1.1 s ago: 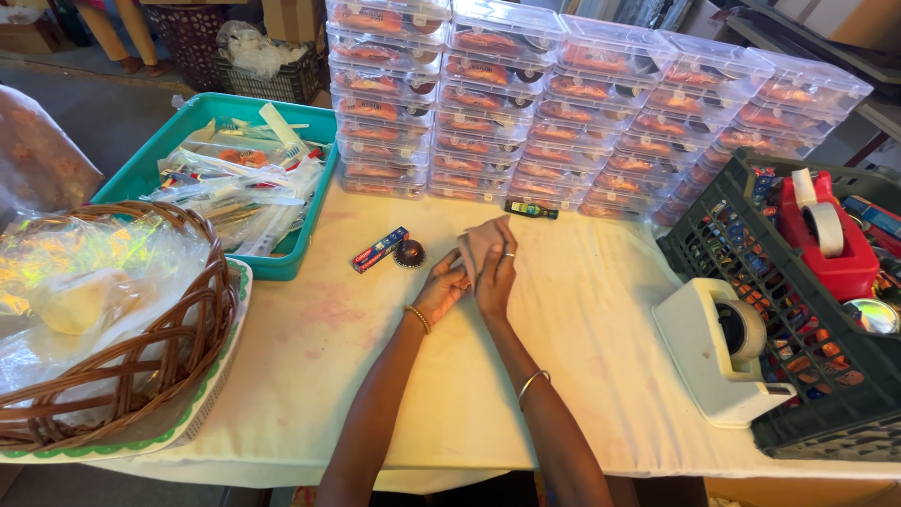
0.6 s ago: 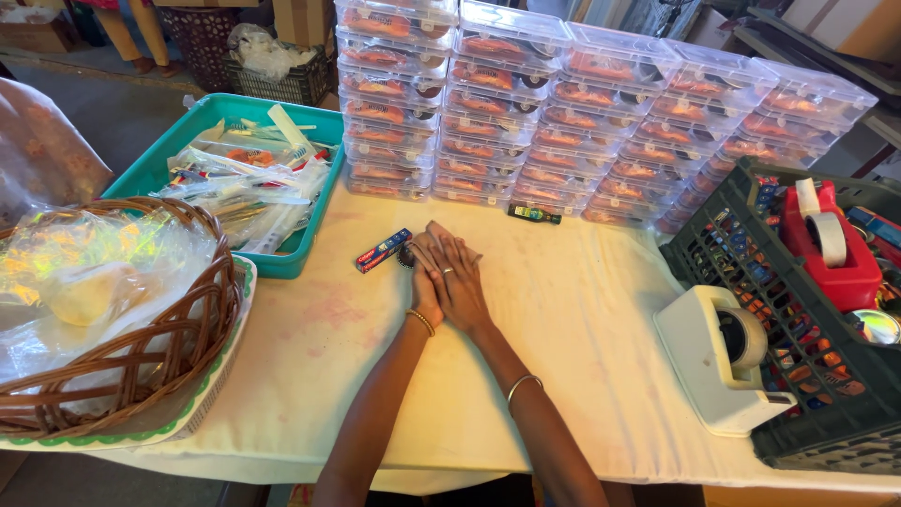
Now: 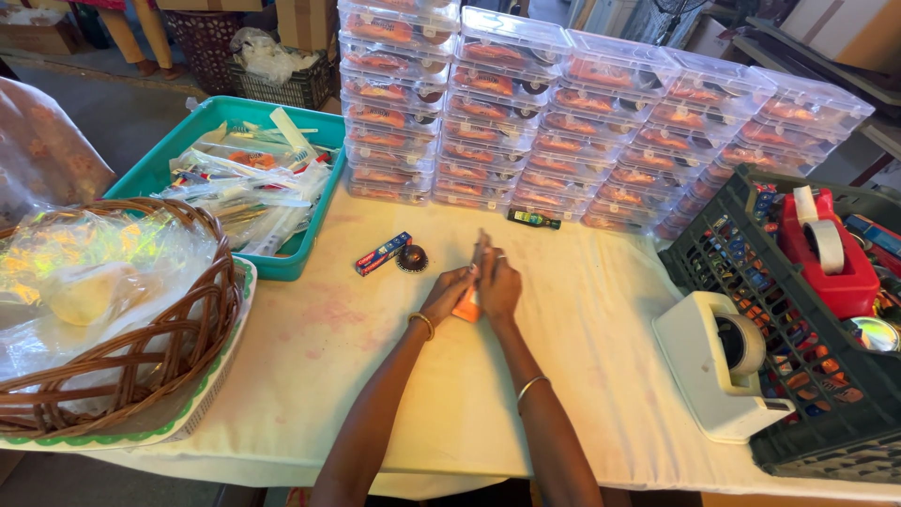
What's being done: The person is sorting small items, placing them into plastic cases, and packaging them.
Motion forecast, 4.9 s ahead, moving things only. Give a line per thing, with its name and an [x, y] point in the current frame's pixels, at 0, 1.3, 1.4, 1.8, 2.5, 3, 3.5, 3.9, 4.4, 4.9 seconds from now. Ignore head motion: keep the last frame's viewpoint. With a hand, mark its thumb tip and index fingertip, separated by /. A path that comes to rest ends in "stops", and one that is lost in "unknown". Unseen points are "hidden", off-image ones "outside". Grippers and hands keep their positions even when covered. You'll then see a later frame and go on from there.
brown folded cloth: [480, 255] [485, 261] [505, 258] [522, 260] [573, 273] [566, 273] [481, 258] [482, 267] [474, 265] [498, 267]
orange sachet: [467, 304] [449, 243] [448, 244] [437, 256] [416, 279] stops
small dark green bottle: [534, 218] [534, 218] [534, 218] [534, 218] [526, 219] [508, 234] [486, 247] [465, 259] stops
left hand: [471, 269]/[469, 287] [444, 253]/[441, 241] [441, 253]/[437, 240] [438, 269]/[439, 254] [544, 243]/[557, 220] [537, 244]/[538, 234] [470, 263]/[473, 247] [451, 249]/[457, 242] [464, 255]/[465, 251] [447, 247]/[439, 249]
right hand: [483, 253]/[483, 252] [489, 249]/[482, 275] [511, 246]/[499, 272] [533, 246]/[518, 270] [582, 274]/[560, 270] [587, 276]/[563, 268] [485, 259]/[497, 238] [487, 262]/[486, 262] [463, 275]/[481, 248] [473, 278]/[491, 263]

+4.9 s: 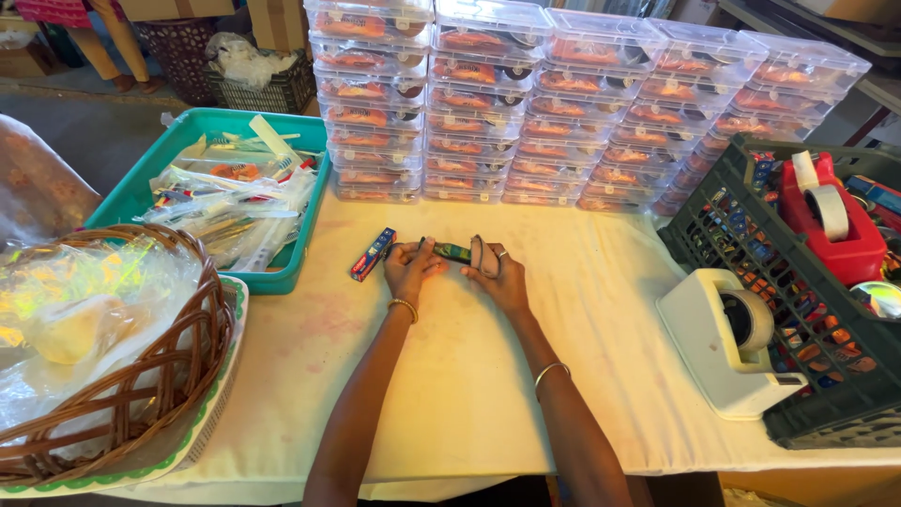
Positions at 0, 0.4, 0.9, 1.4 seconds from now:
brown folded cloth: [486, 256] [508, 251] [490, 258] [483, 240]
small dark green bottle: [452, 252] [478, 259] [464, 251] [428, 239]
left hand: [432, 240]/[425, 243] [467, 256]/[461, 244] [450, 247]/[444, 234] [436, 247]/[437, 242]
right hand: [461, 269]/[479, 253] [521, 238]/[499, 247] [500, 243]/[492, 247] [479, 249]/[484, 231]

